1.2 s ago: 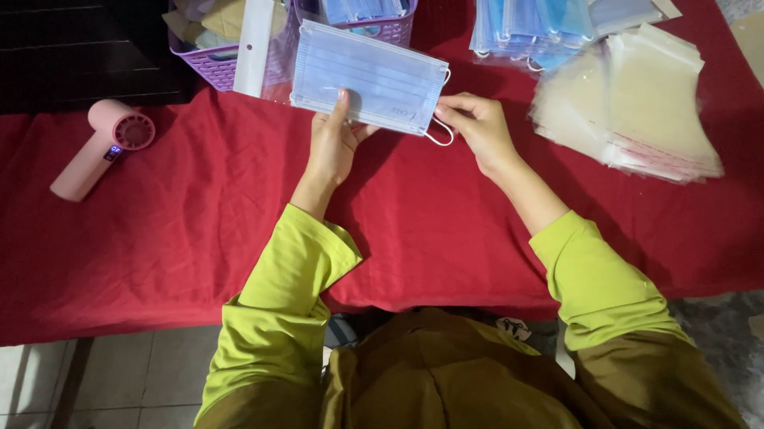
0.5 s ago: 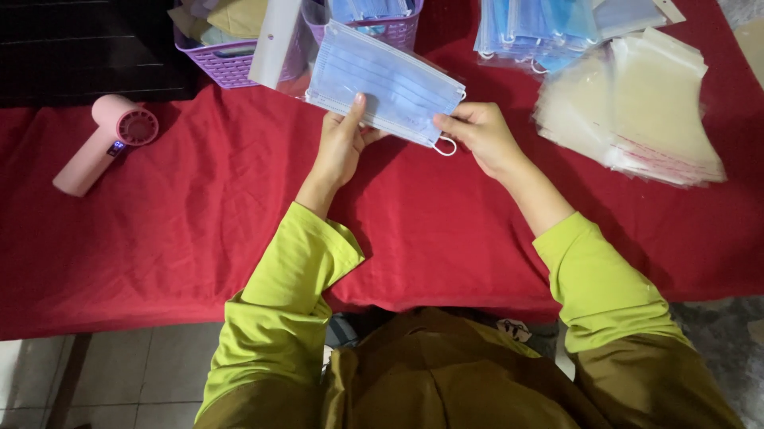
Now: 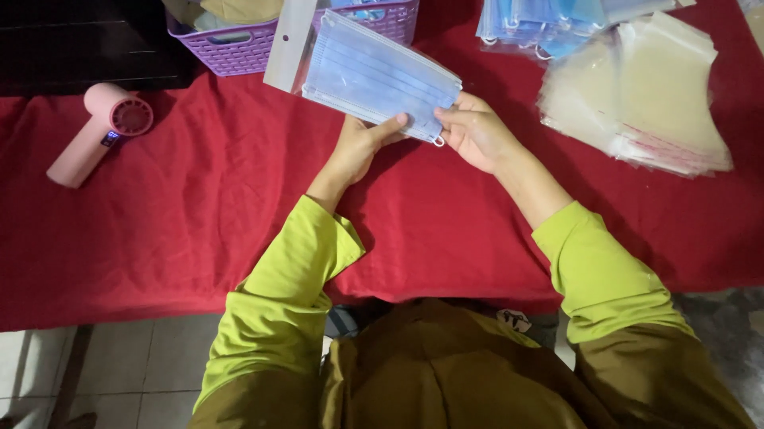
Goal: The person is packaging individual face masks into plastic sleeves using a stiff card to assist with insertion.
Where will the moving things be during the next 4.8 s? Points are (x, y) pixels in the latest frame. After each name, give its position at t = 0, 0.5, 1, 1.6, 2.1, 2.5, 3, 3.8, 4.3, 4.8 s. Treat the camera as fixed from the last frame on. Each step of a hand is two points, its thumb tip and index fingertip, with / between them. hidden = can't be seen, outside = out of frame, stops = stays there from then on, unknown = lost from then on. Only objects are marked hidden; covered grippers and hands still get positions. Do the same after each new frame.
blue face mask in clear plastic sleeve: (371, 74) (370, 76) (371, 75) (501, 0) (500, 17) outside stops
blue face mask with white ear loops: outside outside outside outside outside outside outside (424, 124) (419, 130) (419, 130)
clear plastic sleeve with white header: hidden hidden hidden hidden hidden hidden hidden (608, 14) (390, 111) (383, 101)
left hand: (412, 111)/(397, 96) (410, 116)/(397, 100) (411, 119)/(399, 97) (407, 124)/(409, 96) outside outside outside (394, 123)/(387, 132) (414, 143)/(401, 102) (399, 114)/(390, 95)
right hand: (429, 109)/(422, 94) (426, 113)/(422, 104) (430, 104)/(428, 100) (538, 39)/(538, 30) (531, 45)/(537, 46) (537, 38)/(542, 31) (566, 33)/(566, 29) (601, 29)/(605, 21) (409, 123)/(415, 92) (426, 109)/(431, 89)

